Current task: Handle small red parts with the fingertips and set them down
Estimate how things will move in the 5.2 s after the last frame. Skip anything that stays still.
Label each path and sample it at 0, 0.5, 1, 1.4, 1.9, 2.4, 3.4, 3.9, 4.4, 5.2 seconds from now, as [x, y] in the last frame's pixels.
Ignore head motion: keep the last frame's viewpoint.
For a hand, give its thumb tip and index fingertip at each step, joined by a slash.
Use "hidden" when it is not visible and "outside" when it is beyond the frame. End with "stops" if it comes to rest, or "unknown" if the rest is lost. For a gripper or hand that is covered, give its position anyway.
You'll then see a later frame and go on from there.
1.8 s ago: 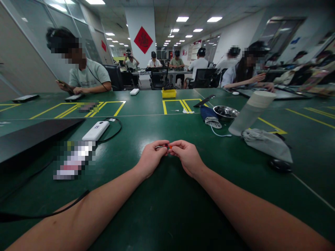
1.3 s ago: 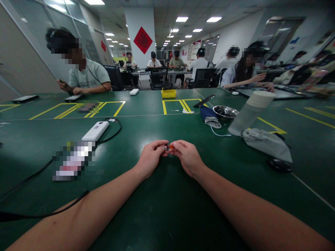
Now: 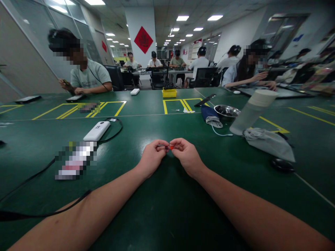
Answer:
small orange-red plastic part: [171, 147] [170, 145] [170, 145] [171, 146] [172, 145] [174, 145] [205, 141] [220, 139] stops
small dark red and metal clip: [167, 148] [167, 145] [168, 146] [168, 146] [168, 147] [171, 148] [212, 149] [234, 149] stops
left hand: [167, 152]/[170, 146] [168, 149]/[170, 144] [169, 149]/[168, 146] [169, 148]/[167, 146] [167, 153]/[174, 144] [168, 152]/[171, 145] [169, 151]/[173, 149] [169, 152]/[173, 150] [170, 153]/[174, 152] [171, 153]/[174, 153]
right hand: [172, 151]/[171, 145] [172, 148]/[171, 146] [172, 148]/[172, 146] [171, 149]/[172, 147] [170, 152]/[174, 145] [174, 151]/[175, 145] [228, 125]/[227, 137] [236, 122]/[231, 135] [233, 126]/[217, 136] [226, 127]/[216, 134]

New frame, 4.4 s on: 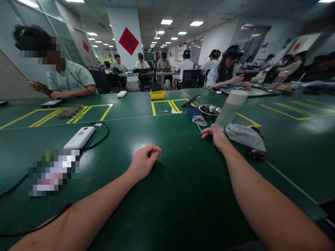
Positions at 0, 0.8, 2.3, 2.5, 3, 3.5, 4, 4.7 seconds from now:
small orange-red plastic part: [203, 136] [203, 136] [162, 161] [164, 163] [164, 159] [165, 155] [165, 151] hidden
small dark red and metal clip: [217, 144] [217, 144] [217, 144] [217, 144] [188, 153] [163, 160] [161, 154] [161, 151]
left hand: [158, 153]/[162, 153] [158, 153]/[162, 153] [152, 147]/[154, 145] [158, 154]/[159, 150] [159, 163]/[162, 161] [158, 161]/[163, 160] [156, 156]/[163, 154] [157, 155]/[160, 152]
right hand: [214, 123]/[202, 134] [208, 124]/[201, 132] [162, 141]/[154, 144] [163, 150]/[161, 150] [166, 161]/[163, 160] [165, 159]/[166, 159] [164, 155]/[163, 155] [166, 151]/[161, 151]

